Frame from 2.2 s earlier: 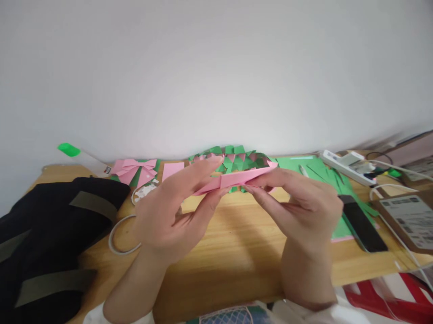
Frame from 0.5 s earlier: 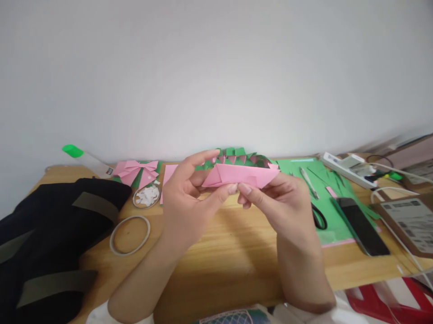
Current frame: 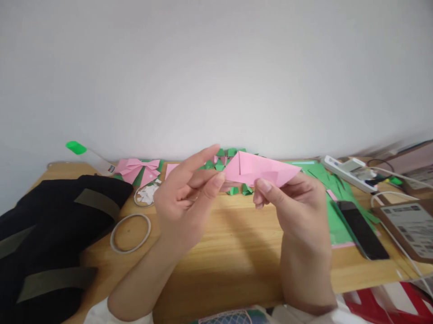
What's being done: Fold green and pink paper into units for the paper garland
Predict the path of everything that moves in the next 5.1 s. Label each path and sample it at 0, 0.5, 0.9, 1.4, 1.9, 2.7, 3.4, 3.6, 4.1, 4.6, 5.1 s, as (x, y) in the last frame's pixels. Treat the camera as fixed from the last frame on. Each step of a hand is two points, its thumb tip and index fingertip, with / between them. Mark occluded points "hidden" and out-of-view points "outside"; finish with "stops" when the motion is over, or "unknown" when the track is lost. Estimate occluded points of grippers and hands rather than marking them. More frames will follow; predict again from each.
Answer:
pink folding paper: (257, 170) (249, 175) (245, 180) (247, 182) (250, 170) (255, 169) (244, 178) (236, 179) (239, 184) (238, 180) (234, 180)
left hand: (225, 173)/(218, 144) (236, 185)/(243, 173) (233, 182)/(237, 178) (230, 186)/(240, 165) (229, 178)/(233, 154) (231, 184)/(236, 151) (222, 179)/(234, 165) (221, 173)/(230, 168) (235, 180)/(246, 181) (223, 172)/(227, 169) (228, 186)/(239, 158)
right hand: (256, 181)/(259, 189) (248, 186)/(251, 196) (251, 181)/(254, 192) (250, 182)/(254, 194) (254, 174)/(264, 197) (252, 176)/(255, 192) (267, 171)/(264, 164) (259, 183)/(246, 183) (244, 177)/(244, 194) (253, 179)/(254, 185) (256, 193)/(264, 204)

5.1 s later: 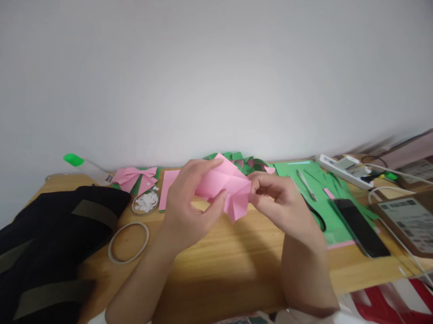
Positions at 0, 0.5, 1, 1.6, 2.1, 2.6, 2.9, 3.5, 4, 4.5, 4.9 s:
pink folding paper: (226, 184) (210, 195) (213, 211) (235, 169) (244, 190) (250, 181) (227, 184) (227, 199) (234, 219) (240, 217) (241, 216)
left hand: (221, 190)/(228, 163) (201, 170)/(196, 158) (208, 170)/(189, 146) (225, 181)/(225, 186) (206, 170)/(207, 176) (246, 214)/(245, 172) (227, 180)/(229, 171) (204, 201)/(230, 183) (212, 212)/(241, 191) (211, 216)/(241, 191) (209, 216)/(235, 195)
right hand: (248, 195)/(256, 206) (233, 205)/(230, 202) (227, 227)/(254, 238) (218, 206)/(229, 230) (254, 208)/(249, 192) (249, 180)/(244, 185) (243, 180)/(234, 172) (247, 192)/(241, 202) (256, 209)/(237, 206) (260, 211)/(243, 203) (253, 213)/(238, 206)

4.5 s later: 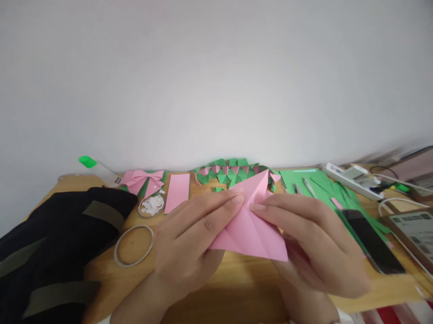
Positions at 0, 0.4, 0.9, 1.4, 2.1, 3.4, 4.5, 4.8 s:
pink folding paper: (250, 224) (252, 224) (253, 206) (252, 191) (250, 195) (243, 202) (249, 214) (251, 218)
left hand: (222, 221)/(253, 199) (219, 222)/(247, 202) (254, 230)/(257, 185) (252, 215)/(249, 179) (239, 201)/(245, 180) (232, 188)/(233, 184) (240, 198)/(245, 207) (239, 196)/(243, 206)
right hand: (270, 219)/(254, 210) (264, 221)/(250, 213) (251, 202)/(249, 199) (250, 197)/(242, 198) (252, 199)/(241, 204) (252, 194)/(260, 203) (249, 199)/(250, 205) (254, 198)/(251, 203)

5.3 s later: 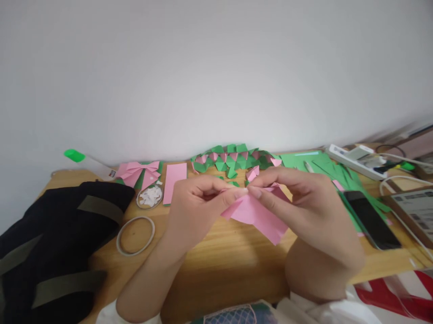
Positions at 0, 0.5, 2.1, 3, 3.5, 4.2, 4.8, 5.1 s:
pink folding paper: (256, 212) (253, 217) (239, 203) (240, 215) (240, 201) (236, 194) (241, 185) (243, 190)
left hand: (239, 189)/(238, 202) (230, 181)/(231, 174) (220, 193)/(237, 190) (230, 196)/(238, 176) (233, 200)/(250, 176) (232, 179)/(244, 186) (225, 170)/(228, 197) (230, 177)/(232, 191)
right hand: (251, 189)/(250, 195) (248, 183)/(251, 197) (259, 182)/(241, 179) unknown

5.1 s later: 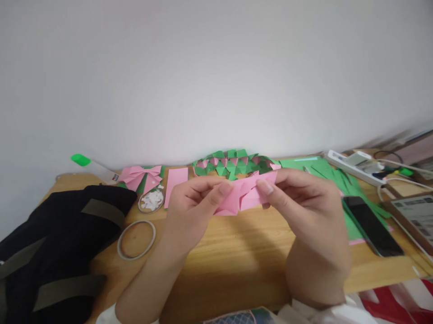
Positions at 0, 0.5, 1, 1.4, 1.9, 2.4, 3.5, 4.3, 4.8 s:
pink folding paper: (242, 194) (242, 197) (243, 198) (244, 198) (246, 198) (247, 200) (241, 189) (236, 208) (230, 239)
thin white tape roll: (137, 239) (137, 239) (137, 239) (137, 239) (137, 239) (137, 239) (137, 239) (137, 239) (143, 247)
left hand: (230, 182)/(232, 195) (233, 186)/(235, 191) (233, 186)/(238, 194) (233, 185)/(238, 196) (237, 187)/(244, 190) (238, 188)/(244, 187) (233, 177)/(233, 180) (223, 215)/(222, 192) (152, 256)/(153, 264)
right hand: (256, 187)/(259, 200) (254, 190)/(253, 197) (252, 190)/(252, 198) (252, 192)/(250, 200) (249, 188)/(250, 191) (250, 188)/(249, 190) (246, 178)/(248, 185) (230, 211)/(249, 216) (239, 222)/(242, 227)

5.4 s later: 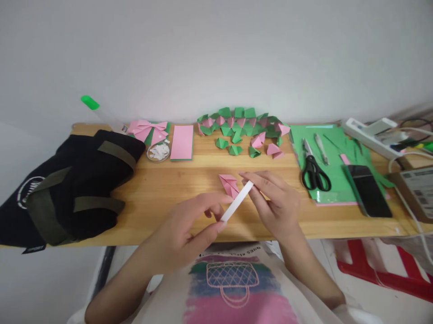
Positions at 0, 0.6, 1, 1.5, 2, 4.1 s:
thin white tape roll: (235, 203) (235, 199) (226, 192) (215, 189) (206, 186) (190, 181)
left hand: (218, 221)/(232, 202) (221, 212)/(228, 217) (224, 207)/(230, 196) (225, 193)/(221, 170) (229, 191)/(222, 167) (188, 177)/(180, 149)
right hand: (249, 185)/(235, 176) (248, 191)/(238, 181) (239, 199)/(230, 190) (230, 194)/(227, 194) (236, 198)/(230, 197) (255, 227)/(246, 208)

